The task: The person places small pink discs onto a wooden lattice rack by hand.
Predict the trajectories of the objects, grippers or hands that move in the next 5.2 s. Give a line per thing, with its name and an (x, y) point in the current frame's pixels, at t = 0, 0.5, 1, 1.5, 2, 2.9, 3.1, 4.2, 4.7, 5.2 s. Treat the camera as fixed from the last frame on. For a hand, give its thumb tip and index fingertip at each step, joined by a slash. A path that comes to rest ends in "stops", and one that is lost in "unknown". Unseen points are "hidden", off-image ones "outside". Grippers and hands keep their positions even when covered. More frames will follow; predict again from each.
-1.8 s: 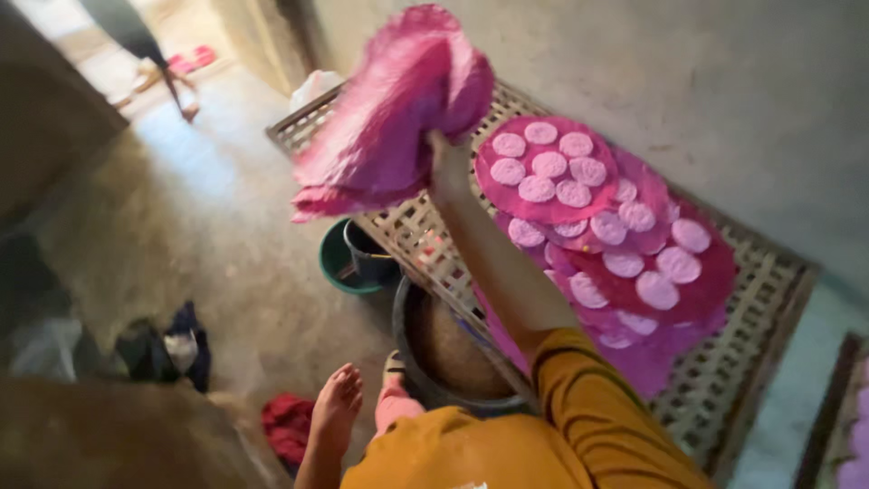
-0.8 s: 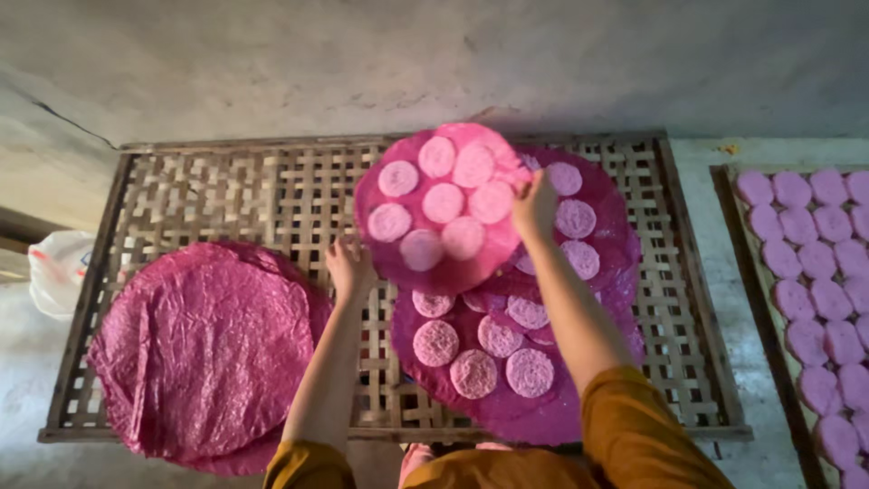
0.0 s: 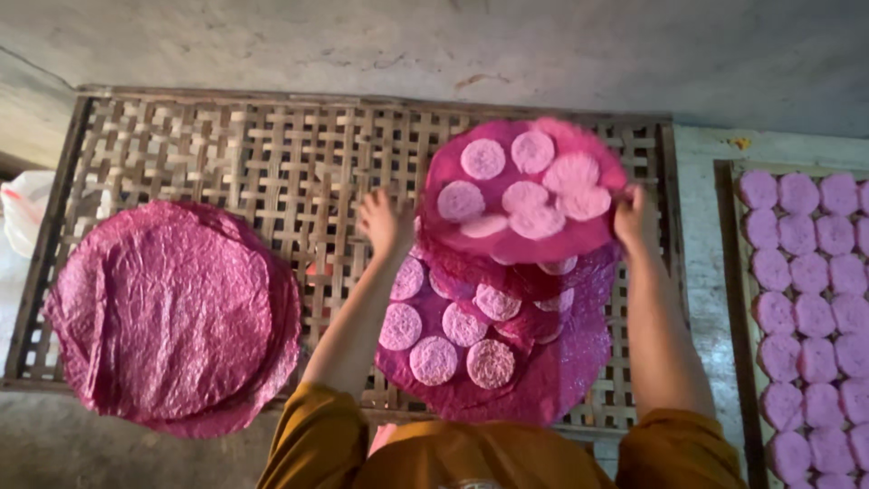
round bright pink plastic sheet: (523, 190) (516, 213) (549, 223) (598, 284) (621, 341) outside outside outside stops
small pink disc: (482, 159) (480, 163) (513, 178) (576, 226) (638, 273) outside outside outside outside outside
small pink disc: (532, 151) (536, 160) (568, 174) (638, 251) (737, 331) outside outside outside outside outside
small pink disc: (572, 173) (570, 188) (610, 201) (664, 288) (760, 369) outside outside outside stops
small pink disc: (460, 201) (458, 206) (484, 214) (542, 255) (595, 292) outside outside outside stops
small pink disc: (524, 198) (520, 206) (545, 217) (604, 280) (645, 341) outside outside outside stops
small pink disc: (483, 225) (483, 247) (499, 264) (553, 303) (585, 360) outside outside outside stops
small pink disc: (584, 201) (578, 229) (606, 249) (654, 329) (731, 408) outside outside outside stops
small pink disc: (536, 221) (536, 253) (552, 279) (605, 337) (664, 416) outside outside outside stops
left hand: (407, 202)/(388, 188) (433, 204)/(422, 188) (465, 199)/(457, 190) (513, 247)/(512, 219) (578, 277)/(582, 262) outside outside outside outside outside
right hand: (611, 187)/(623, 188) (593, 199)/(605, 196) (643, 224)/(649, 217) (686, 305)/(696, 300) (740, 370)/(739, 369) outside outside outside outside outside

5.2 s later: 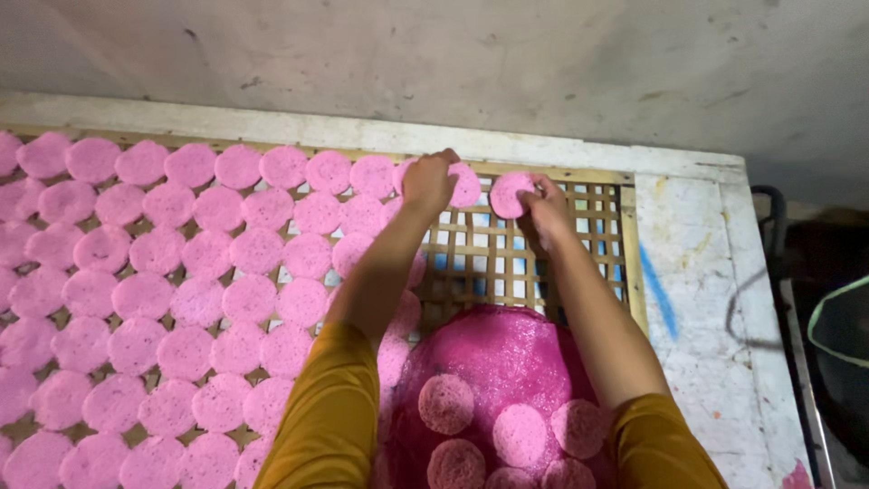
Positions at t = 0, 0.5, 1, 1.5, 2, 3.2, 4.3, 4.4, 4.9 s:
small pink disc: (459, 185) (416, 226) (428, 213) stops
small pink disc: (513, 194) (457, 220) (467, 213) stops
small pink disc: (580, 428) (580, 428) (479, 449) (541, 393) (493, 213) (508, 206) stops
small pink disc: (445, 403) (445, 403) (372, 481) (319, 435) (430, 293) (543, 203) stops
small pink disc: (520, 435) (520, 435) (520, 435) (520, 435) (520, 435) (507, 439) (582, 185) (577, 186) (651, 230)
small pink disc: (456, 466) (456, 466) (456, 466) (456, 466) (456, 466) (456, 466) (441, 463) (444, 463) (462, 351)
left hand: (455, 179)/(456, 163) (416, 225)/(419, 205) (365, 478)/(377, 448) (322, 424)/(327, 390) (429, 286)/(428, 278) (502, 433)/(506, 415) (425, 465)/(435, 441) (430, 463)/(439, 434) (443, 334)/(457, 335)
right hand: (521, 198)/(524, 183) (477, 217)/(481, 188) (491, 467)/(484, 429) (552, 369)/(539, 355) (501, 204)/(501, 188) (541, 213)/(550, 193) (590, 183)/(595, 163) (590, 184)/(601, 162) (466, 358)/(452, 328)

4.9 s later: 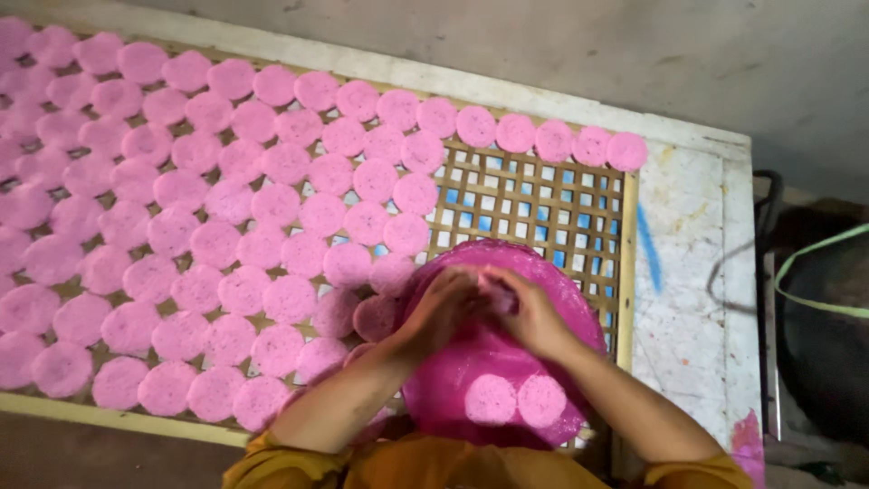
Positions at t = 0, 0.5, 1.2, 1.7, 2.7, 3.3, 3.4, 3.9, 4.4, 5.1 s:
round bright pink plastic sheet: (502, 342) (502, 342) (502, 342) (502, 342) (502, 342) (502, 342) (546, 389) (205, 311) (243, 330) (243, 330)
small pink disc: (494, 293) (492, 177) (536, 198) stops
small pink disc: (540, 401) (540, 401) (460, 402) (511, 399) (567, 203) stops
small pink disc: (490, 399) (490, 399) (420, 408) (457, 365) (528, 284) (596, 215) (597, 202) (563, 222) stops
small pink disc: hidden hidden hidden hidden hidden hidden hidden (500, 317) (520, 304) (610, 227)
small pink disc: hidden hidden hidden hidden hidden hidden hidden (432, 298) (455, 315) (484, 350)
left hand: (470, 280)/(482, 284) (438, 337)/(426, 306) (415, 404)/(410, 374) (463, 422)/(455, 409) (517, 287)/(516, 269) (512, 298)/(510, 273) (503, 291)/(503, 275) (46, 352)/(45, 339) (445, 317)/(459, 291) (495, 338)/(481, 340)
right hand: (489, 307)/(479, 276) (496, 177)/(501, 159) (483, 406)/(486, 371) (530, 379)/(522, 371) (555, 227)/(533, 242) (595, 215)/(606, 198) (598, 204)/(612, 183) (496, 291)/(493, 271) (522, 279)/(519, 275) (604, 217)/(629, 197)

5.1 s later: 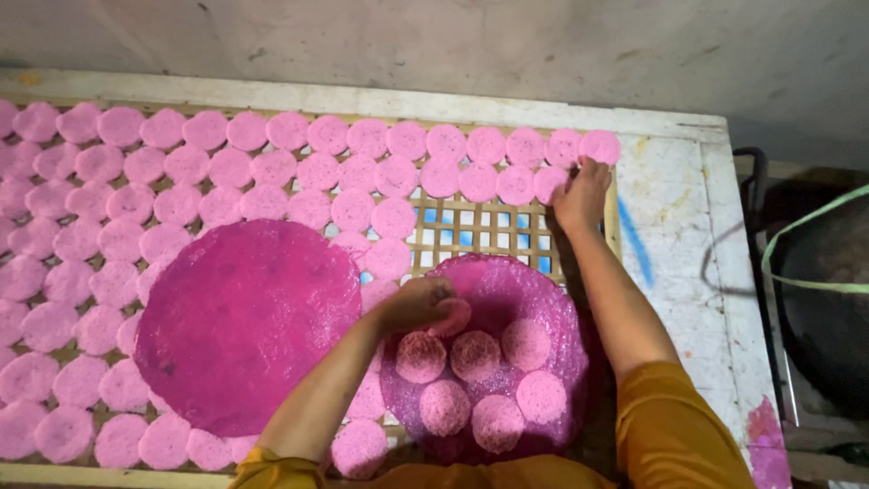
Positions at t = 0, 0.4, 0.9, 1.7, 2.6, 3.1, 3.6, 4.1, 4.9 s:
small pink disc: (551, 185) (583, 154) stops
small pink disc: (448, 316) (514, 284) (570, 181) (623, 153) stops
small pink disc: (525, 344) (525, 344) (525, 344) (477, 311) (486, 189) (462, 186) stops
small pink disc: (421, 356) (421, 356) (421, 356) (364, 366) (470, 243) (503, 205) (498, 189) stops
small pink disc: (475, 355) (475, 355) (475, 355) (475, 355) (475, 355) (475, 355) (518, 319) (556, 239) (534, 188)
small pink disc: (444, 406) (444, 406) (444, 406) (444, 406) (444, 406) (444, 406) (444, 406) (484, 365) (526, 320)
left hand: (466, 309)/(455, 314) (490, 279)/(497, 278) (380, 326)/(374, 308) (385, 345)/(396, 330) (439, 257)/(431, 242) (513, 319)/(505, 279) (515, 327)/(515, 306) (507, 352)/(507, 319) (516, 333)/(525, 311)
right hand: (562, 185)/(580, 161) (516, 278)/(505, 272) (570, 181)/(574, 170) (497, 318)/(496, 305) (493, 192)/(501, 166) (513, 198)/(510, 187) (521, 232)/(522, 237) (566, 238)/(564, 214) (537, 317)/(528, 321)

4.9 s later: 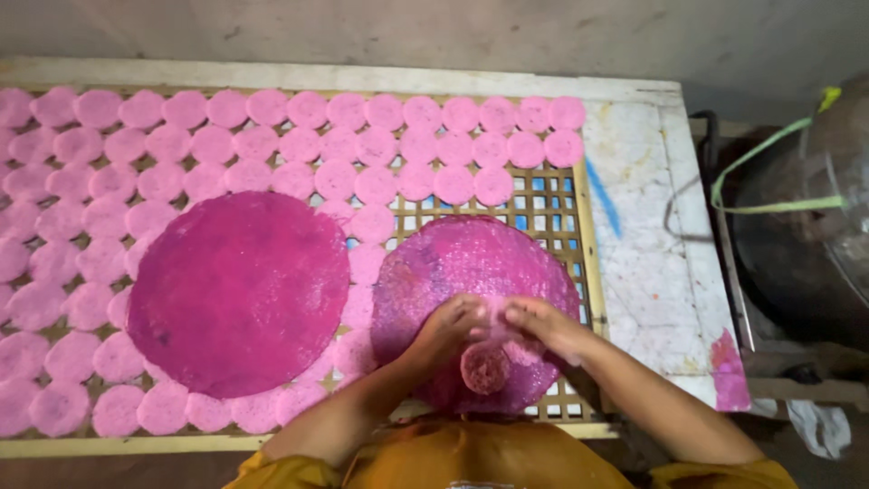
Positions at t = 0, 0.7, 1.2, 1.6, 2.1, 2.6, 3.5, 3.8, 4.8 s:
round pink plastic sheet with lettering: (474, 314) (474, 314) (474, 314) (474, 314) (467, 268) (336, 289) (138, 299) stops
round dark magenta plastic sheet: hidden hidden hidden hidden hidden (500, 294) (500, 294) (465, 274) (317, 353)
small pink disc: (494, 316) (542, 192) (489, 166) stops
small pink disc: (527, 346) (542, 347) (586, 315) (572, 181) (542, 156) stops
small pink disc: (485, 367) (485, 367) (485, 367) (485, 367) (469, 324) (499, 272) (329, 207) (320, 216) (320, 216)
small pink disc: hidden hidden hidden hidden hidden hidden (475, 222) (460, 229) (378, 270)
small pink disc: hidden hidden hidden hidden hidden (485, 231) (485, 231) (485, 231) (402, 263)
left hand: (484, 329)/(493, 307) (525, 349)/(530, 336) (542, 321)/(541, 314) (412, 294)/(393, 259) (387, 270)/(376, 261) (262, 288)/(260, 278) (347, 322)/(348, 298) (376, 340)/(382, 321) (371, 281)/(351, 260)
right hand: (505, 313)/(497, 317) (545, 192)/(557, 173) (594, 302)/(586, 289) (580, 175)/(587, 157) (469, 353)/(474, 326) (534, 250)/(531, 245) (402, 201)/(408, 196) (431, 203)/(433, 180) (420, 279)/(417, 269)

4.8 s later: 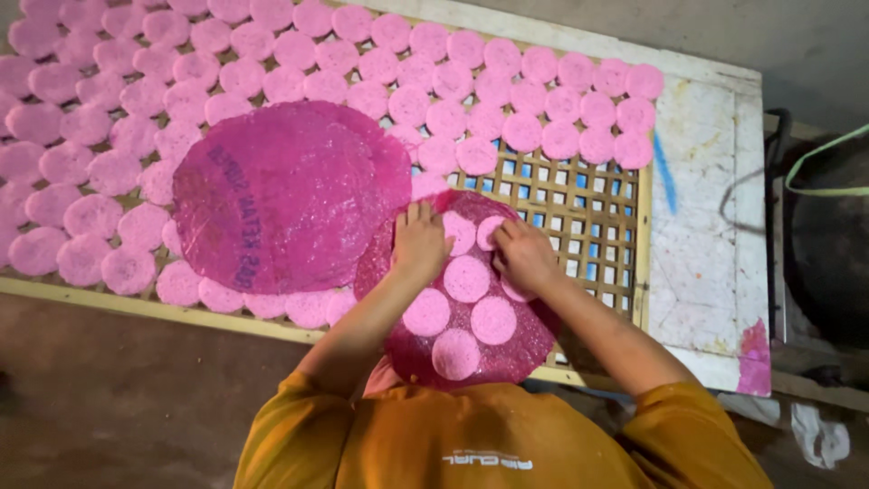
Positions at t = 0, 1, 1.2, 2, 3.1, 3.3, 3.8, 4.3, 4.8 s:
round dark magenta plastic sheet: (458, 289) (458, 289) (458, 289) (458, 289) (458, 289) (464, 301) (468, 288) (336, 215) (336, 215)
small pink disc: (492, 232) (528, 181) stops
small pink disc: (456, 232) (508, 233) (552, 220) (564, 188) stops
small pink disc: (517, 283) (517, 283) (517, 283) (541, 258) (599, 200) stops
small pink disc: (466, 278) (466, 278) (466, 278) (530, 275) (593, 252) (620, 216) (638, 208) (633, 202) (633, 202)
small pink disc: (493, 321) (493, 321) (493, 321) (493, 321) (493, 321) (493, 321) (492, 322) (390, 223) (435, 236)
left hand: (452, 242)/(436, 217) (518, 243)/(505, 213) (492, 278)/(493, 248) (526, 275)/(524, 262) (524, 266)/(526, 255) (441, 242)/(435, 220) (417, 231)/(412, 217) (339, 207)/(325, 193) (440, 259)/(424, 234)
right hand: (500, 251)/(499, 241) (526, 229)/(513, 223) (565, 217)/(558, 205) (547, 261)/(532, 260) (584, 255)/(585, 239) (611, 219)/(621, 203) (618, 226)/(636, 210) (562, 237)/(570, 219) (449, 231)/(442, 218)

